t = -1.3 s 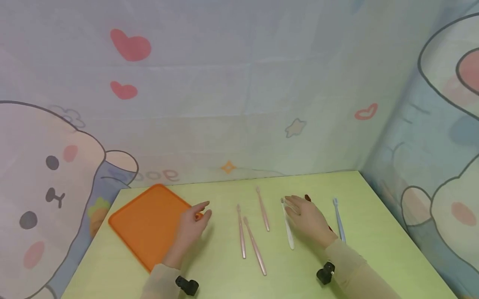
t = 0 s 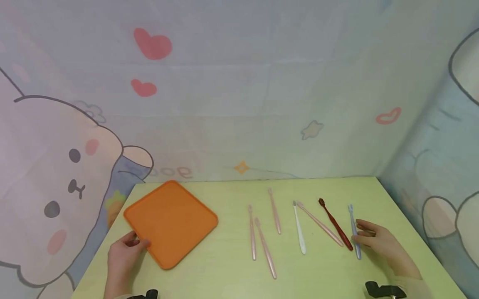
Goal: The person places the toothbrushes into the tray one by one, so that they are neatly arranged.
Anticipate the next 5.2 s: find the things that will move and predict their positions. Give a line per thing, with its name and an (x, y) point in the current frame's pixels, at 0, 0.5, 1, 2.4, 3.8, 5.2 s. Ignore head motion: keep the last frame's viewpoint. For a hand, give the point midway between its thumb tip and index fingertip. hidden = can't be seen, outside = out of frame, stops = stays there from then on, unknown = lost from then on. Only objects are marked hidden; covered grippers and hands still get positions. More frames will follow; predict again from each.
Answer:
orange tray: (171, 223) (174, 223) (185, 226) (198, 221) stops
light blue toothbrush: (355, 231) (355, 231) (355, 231) (355, 229) (356, 229) (289, 208)
left hand: (147, 230) (152, 230) (157, 227) (170, 218) stops
right hand: (346, 222) (346, 224) (346, 225) (346, 226) (348, 227) (286, 209)

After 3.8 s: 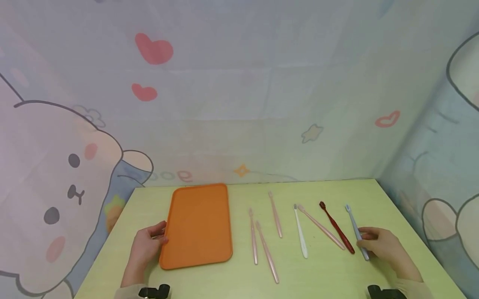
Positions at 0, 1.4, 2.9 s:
light blue toothbrush: (357, 232) (290, 211) (192, 228)
right hand: (349, 230) (287, 212) (192, 227)

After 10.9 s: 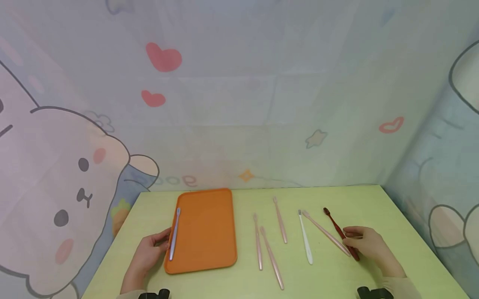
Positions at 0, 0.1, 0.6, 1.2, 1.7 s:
dark red toothbrush: (341, 233) (342, 234) (344, 244) (328, 232) (287, 223)
right hand: (335, 229) (335, 229) (334, 231) (321, 219) (287, 215)

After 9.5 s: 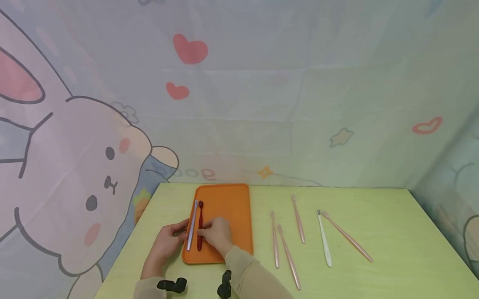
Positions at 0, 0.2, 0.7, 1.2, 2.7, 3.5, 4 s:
right hand: (200, 226) (200, 226) (200, 226) (200, 226) (203, 226) (221, 216) (249, 209)

